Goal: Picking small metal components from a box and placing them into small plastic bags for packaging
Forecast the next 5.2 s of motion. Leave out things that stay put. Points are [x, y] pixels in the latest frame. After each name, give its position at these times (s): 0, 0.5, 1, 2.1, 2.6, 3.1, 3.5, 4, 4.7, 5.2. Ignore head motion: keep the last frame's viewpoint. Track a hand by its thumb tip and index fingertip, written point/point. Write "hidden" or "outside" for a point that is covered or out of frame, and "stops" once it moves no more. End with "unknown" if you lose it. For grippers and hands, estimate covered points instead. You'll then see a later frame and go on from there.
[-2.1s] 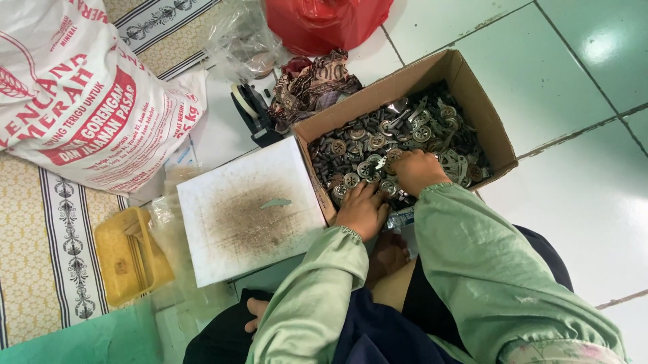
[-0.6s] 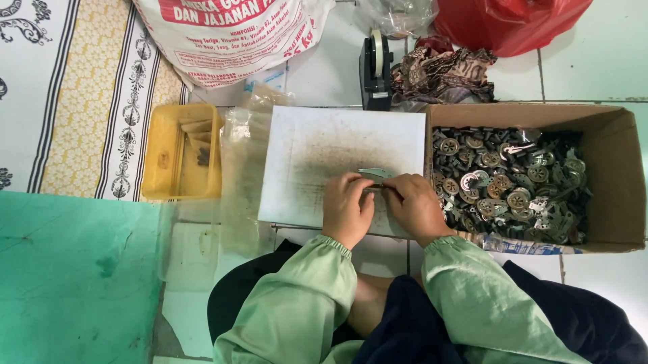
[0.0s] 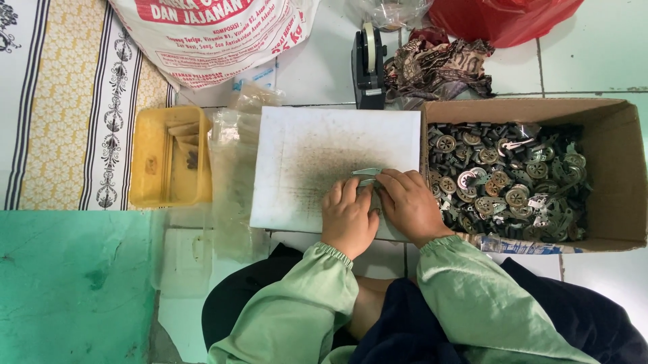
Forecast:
flat grey-green metal piece: [369, 183] [367, 184] [369, 181] [374, 188] [382, 192] stops
flat grey-green metal piece: hidden hidden hidden hidden hidden hidden hidden hidden [449, 244] [400, 199]
left hand: [374, 211]/[370, 187] [377, 214]/[371, 184] [381, 211]/[371, 181] [381, 219]/[373, 194] [387, 226]/[385, 200] [475, 267]/[478, 240] [493, 265]/[481, 236] [498, 271]/[482, 241] [411, 280]/[417, 265] [378, 216]/[377, 196]
right hand: [383, 190]/[377, 175] [384, 190]/[377, 174] [394, 188]/[380, 174] [391, 193]/[388, 184] [395, 203]/[399, 187] [572, 241]/[569, 222] [527, 225]/[519, 210] [495, 213]/[496, 215] [454, 245]/[444, 230] [406, 201]/[402, 195]

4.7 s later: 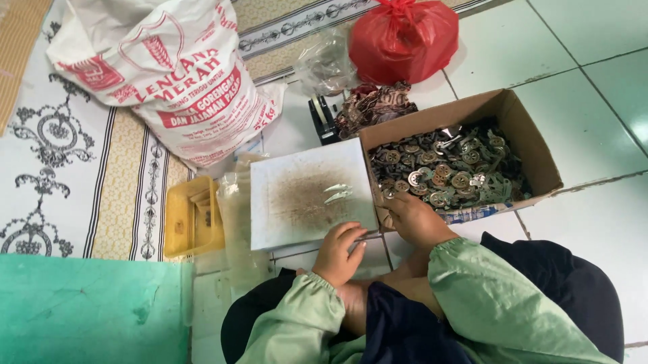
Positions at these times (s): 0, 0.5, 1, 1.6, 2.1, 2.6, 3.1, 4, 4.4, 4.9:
flat grey-green metal piece: [384, 207] [355, 193] [344, 200] [346, 202] [344, 201] [343, 202] [345, 201] [345, 199] stops
left hand: [364, 241]/[367, 230] [330, 203]/[327, 190] [332, 205]/[332, 199] [335, 208]/[331, 192] [337, 210]/[337, 202] [332, 204]/[329, 201] [334, 205]/[332, 200] [337, 214]/[336, 206] [367, 233]/[368, 223] [438, 244]/[437, 224]
right hand: [392, 210]/[383, 203] [354, 192]/[350, 189] [343, 193]/[339, 192] [349, 191]/[345, 180] [351, 193]/[348, 183] [358, 189]/[350, 189] [359, 188]/[351, 189] [358, 200]/[353, 201] [466, 219]/[461, 214] [474, 215]/[458, 215]

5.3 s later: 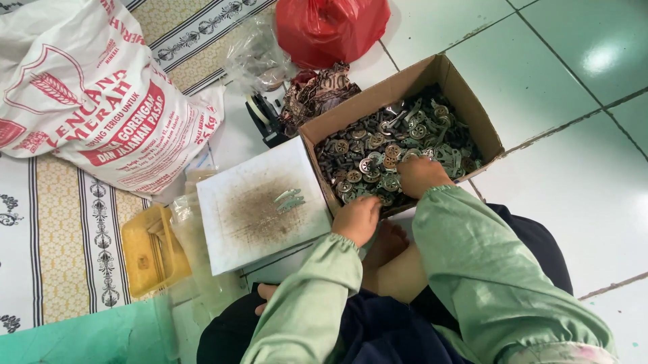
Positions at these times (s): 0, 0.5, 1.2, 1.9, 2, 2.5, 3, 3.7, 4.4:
left hand: [377, 206]/[379, 201] [372, 199]/[369, 195] [329, 258]/[327, 242] [272, 220]/[269, 217] [272, 214]/[268, 210] [282, 210]/[280, 203] [328, 247]/[324, 243] [377, 201]/[379, 182] [369, 192]/[376, 180]
right hand: [407, 173]/[403, 174] [397, 167]/[395, 169] [347, 206]/[337, 201] [299, 200]/[290, 197] [291, 200]/[284, 200] [290, 195]/[282, 193] [333, 232]/[336, 231] [392, 159]/[389, 155] [395, 163]/[391, 160]

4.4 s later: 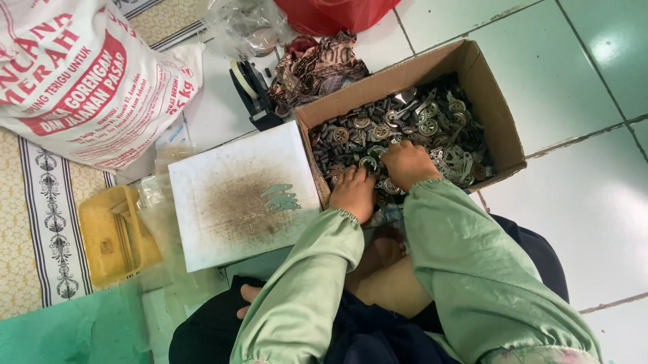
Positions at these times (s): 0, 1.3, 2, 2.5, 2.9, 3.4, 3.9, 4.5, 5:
left hand: [363, 193]/[371, 179] [271, 224]/[271, 217] [278, 226]/[276, 219] [280, 226]/[278, 218] [282, 227]/[280, 217] [323, 231]/[321, 227] [405, 220]/[398, 200] [401, 219]/[389, 202] [348, 261]/[347, 244]
right hand: [395, 163]/[390, 158] [284, 205]/[275, 199] [293, 212]/[285, 210] [290, 211]/[283, 209] [292, 213]/[287, 211] [336, 228]/[335, 218] [429, 154]/[429, 147] [414, 157]/[414, 158] [369, 186]/[369, 175]

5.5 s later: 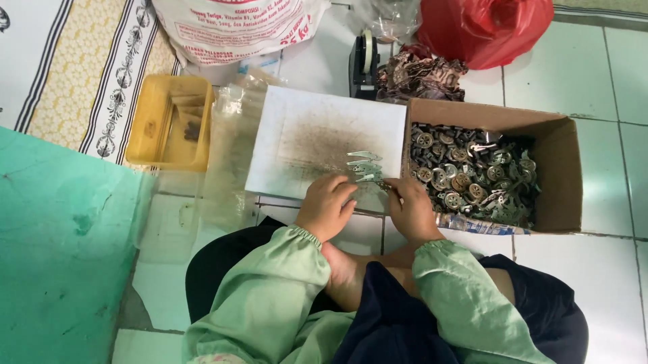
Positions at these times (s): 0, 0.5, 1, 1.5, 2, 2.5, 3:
flat grey-green metal piece: [383, 184] [364, 181] [369, 181] [373, 179] [354, 190] stops
left hand: [355, 197]/[357, 184] [354, 198]/[358, 180] [356, 201]/[359, 184] [386, 222]/[395, 201] [478, 241]/[473, 222] [476, 248]/[464, 226] [470, 240]/[454, 223]
right hand: [394, 188]/[387, 178] [367, 185]/[362, 175] [370, 181]/[367, 179] [406, 227]/[408, 213] [522, 217]/[521, 205] [501, 212]/[491, 205] [490, 214]/[485, 210]

